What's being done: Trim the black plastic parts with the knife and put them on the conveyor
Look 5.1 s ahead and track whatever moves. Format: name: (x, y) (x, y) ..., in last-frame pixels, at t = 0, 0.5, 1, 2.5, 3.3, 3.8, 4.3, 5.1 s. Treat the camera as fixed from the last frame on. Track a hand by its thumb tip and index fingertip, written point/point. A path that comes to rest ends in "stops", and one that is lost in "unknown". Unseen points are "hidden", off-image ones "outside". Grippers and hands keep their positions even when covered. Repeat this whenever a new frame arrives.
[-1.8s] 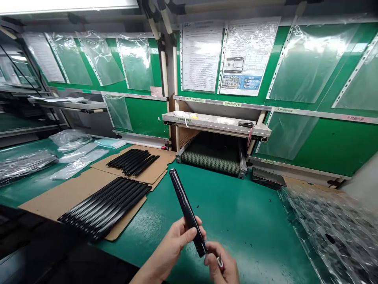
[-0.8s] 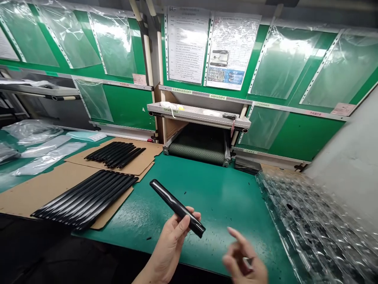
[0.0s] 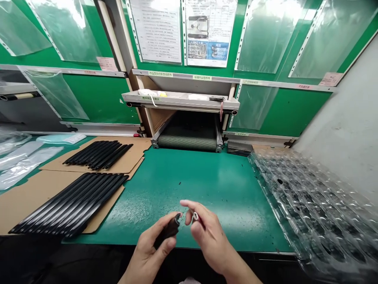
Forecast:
long black plastic part: (168, 230) (168, 229) (170, 232) (154, 225) (165, 214) (130, 206) (140, 210) (136, 209)
pink-handled knife: (196, 218) (195, 225) (195, 226) (187, 226) (186, 246) (171, 232) (177, 233) (176, 236)
left hand: (174, 236)/(178, 215) (163, 235)/(174, 219) (165, 238)/(174, 223) (160, 226)/(157, 216) (160, 204)/(166, 199) (145, 193)/(142, 187) (156, 199)/(152, 191) (150, 198)/(147, 191)
right hand: (189, 229)/(179, 209) (182, 230)/(174, 215) (184, 232)/(172, 221) (177, 227)/(164, 216) (167, 243)/(159, 230) (164, 236)/(163, 234) outside/(162, 247) outside/(167, 254)

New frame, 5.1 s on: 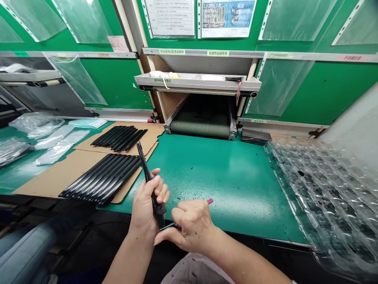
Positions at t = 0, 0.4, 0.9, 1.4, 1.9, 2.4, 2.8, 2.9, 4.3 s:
long black plastic part: (151, 187) (148, 187) (149, 186) (146, 186) (148, 188) (158, 196) (149, 189) (147, 188) (166, 187)
pink-handled knife: (188, 215) (184, 206) (185, 212) (184, 225) (184, 215) (195, 212) (174, 260) (179, 249) (191, 217)
left hand: (163, 178)/(160, 172) (152, 176)/(157, 168) (153, 178)/(157, 169) (148, 176)/(154, 174) (151, 175)/(157, 193) (164, 181)/(165, 200) (154, 178)/(159, 194) (152, 179)/(158, 180) (171, 174)/(173, 176)
right hand: (152, 254)/(180, 228) (153, 253)/(177, 214) (150, 253)/(179, 221) (166, 247)/(174, 233) (169, 223)/(173, 215) (179, 212)/(178, 217) (165, 257)/(176, 272) (169, 244)/(172, 265) (180, 224)/(181, 214)

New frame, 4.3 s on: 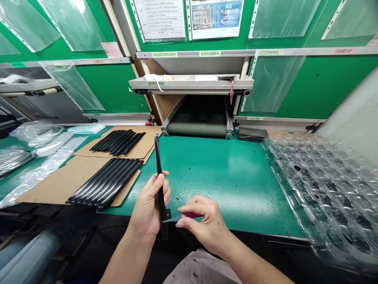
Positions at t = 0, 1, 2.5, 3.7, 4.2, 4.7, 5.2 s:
long black plastic part: (161, 188) (132, 205) (150, 197) (183, 191) (151, 203) (149, 206) (160, 199)
pink-handled knife: (186, 216) (194, 187) (183, 199) (198, 157) (190, 192) (185, 195) (191, 194)
left hand: (165, 175)/(168, 176) (160, 191)/(154, 195) (147, 179)/(157, 189) unknown
right hand: (176, 223)/(176, 213) (188, 183)/(184, 179) (175, 199)/(170, 194) (190, 154)/(184, 162) (165, 234)/(181, 205) (160, 219)/(184, 208) (154, 207)/(176, 200)

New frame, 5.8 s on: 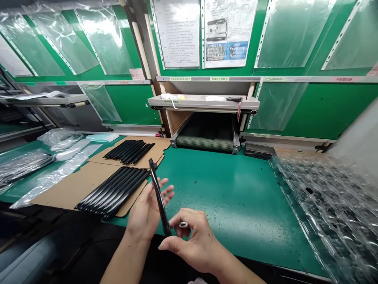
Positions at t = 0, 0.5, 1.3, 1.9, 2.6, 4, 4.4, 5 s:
long black plastic part: (159, 198) (147, 206) (112, 192) (137, 199) (154, 214) (165, 218) (167, 222) (167, 219)
pink-handled knife: (184, 226) (184, 232) (192, 226) (194, 225) (188, 220) (189, 210) (184, 214) (186, 226)
left hand: (157, 182)/(159, 178) (149, 183)/(154, 186) (138, 199)/(141, 188) (129, 184)/(151, 184) (151, 185)/(156, 201) (162, 195)/(179, 188) (166, 199)/(182, 191) (163, 196)/(181, 191)
right hand: (153, 253)/(170, 237) outside/(175, 253) (170, 236)/(174, 235) (175, 235)/(176, 231) (171, 226)/(171, 220) (179, 207)/(175, 210) (182, 210)/(182, 214) (171, 225)/(163, 226)

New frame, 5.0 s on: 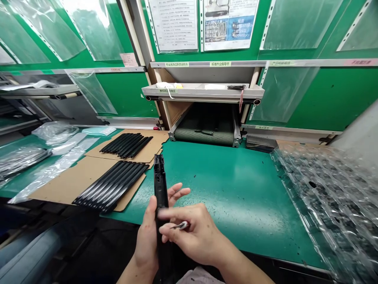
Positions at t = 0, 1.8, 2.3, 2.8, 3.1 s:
long black plastic part: (162, 217) (166, 209) (168, 213) (170, 217) (122, 211)
pink-handled knife: (182, 226) (208, 180) (222, 182) (214, 196) (197, 211)
left hand: (158, 194)/(178, 187) (174, 216)/(175, 208) unknown
right hand: (165, 226)/(157, 227) (192, 178)/(200, 187) (211, 169)/(206, 170) (206, 175)/(202, 182) (189, 190)/(184, 198)

